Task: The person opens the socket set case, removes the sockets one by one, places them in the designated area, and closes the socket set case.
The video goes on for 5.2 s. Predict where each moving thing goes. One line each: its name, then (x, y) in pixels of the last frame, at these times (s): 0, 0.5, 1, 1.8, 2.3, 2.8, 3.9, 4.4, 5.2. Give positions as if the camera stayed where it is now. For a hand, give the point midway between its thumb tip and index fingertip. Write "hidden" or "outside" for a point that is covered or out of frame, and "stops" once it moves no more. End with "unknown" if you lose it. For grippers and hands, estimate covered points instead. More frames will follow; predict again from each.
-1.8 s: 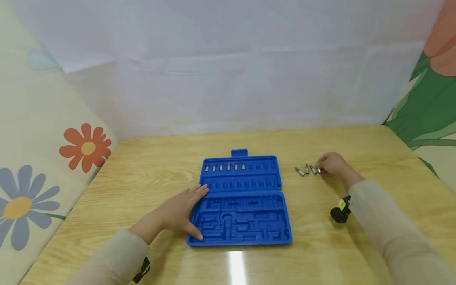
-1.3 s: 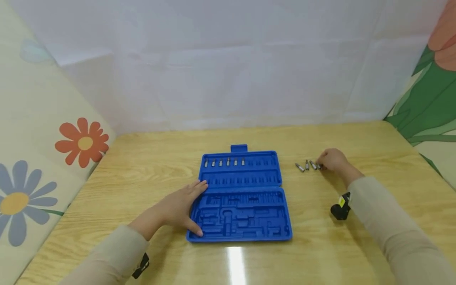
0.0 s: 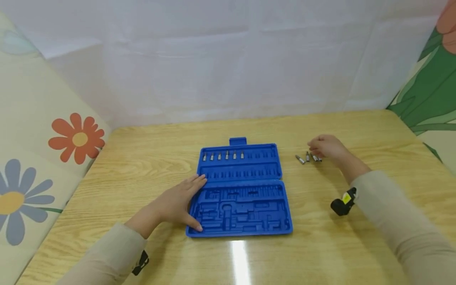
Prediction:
small silver bit socket: (242, 155) (242, 155) (242, 155) (242, 155) (242, 155) (242, 155) (258, 151) (288, 148) (324, 151)
right hand: (293, 143) (260, 147) (240, 151) (229, 153) (227, 150) (226, 151) (242, 146) (271, 143) (306, 146)

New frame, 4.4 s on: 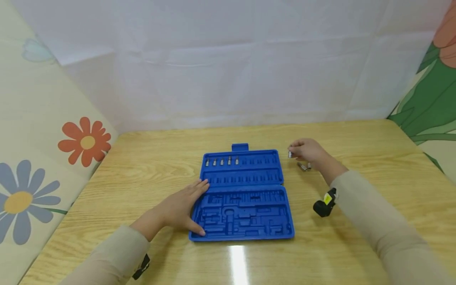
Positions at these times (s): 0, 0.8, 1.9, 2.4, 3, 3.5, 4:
small silver bit socket: (290, 154) (325, 157) (325, 164) stops
right hand: (273, 148) (307, 152) (309, 159) (309, 159) (303, 153) (277, 153) (244, 156)

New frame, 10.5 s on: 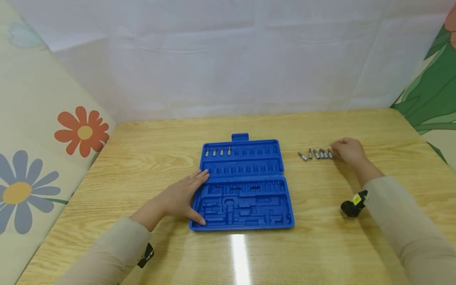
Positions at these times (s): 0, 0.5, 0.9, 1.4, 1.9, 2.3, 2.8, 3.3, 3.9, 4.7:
small silver bit socket: (229, 151) (229, 151) (229, 151) (229, 151) (229, 151) (229, 153) (228, 152) (228, 151) (229, 151) (248, 150)
right hand: (315, 143) (288, 144) (260, 148) (230, 148) (216, 146) (215, 150) (215, 151) (213, 148) (213, 145) (232, 144)

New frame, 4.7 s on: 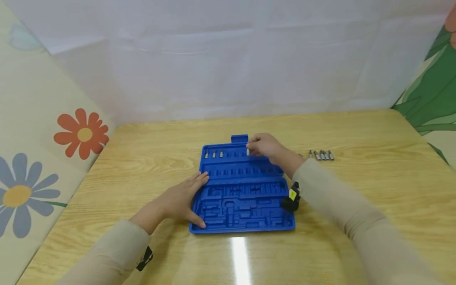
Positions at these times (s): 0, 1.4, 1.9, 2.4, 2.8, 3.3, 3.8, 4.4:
small silver bit socket: (248, 151) (338, 151) (337, 156) stops
right hand: (232, 145) (320, 145) (318, 151) (318, 152) (319, 152) (311, 144) (282, 144) (247, 145)

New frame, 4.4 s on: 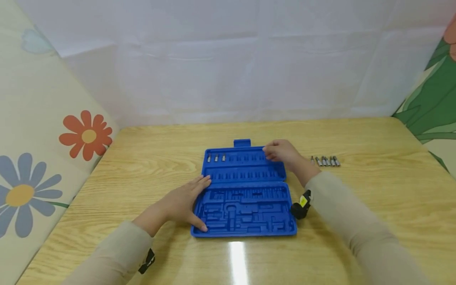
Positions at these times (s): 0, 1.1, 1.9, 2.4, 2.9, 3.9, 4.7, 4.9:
small silver bit socket: (224, 158) (224, 158) (224, 160) (223, 160) (223, 158) (239, 154) (305, 158) (323, 160)
right hand: (249, 149) (213, 153) (207, 153) (211, 153) (208, 152) (223, 149) (288, 152) (305, 152)

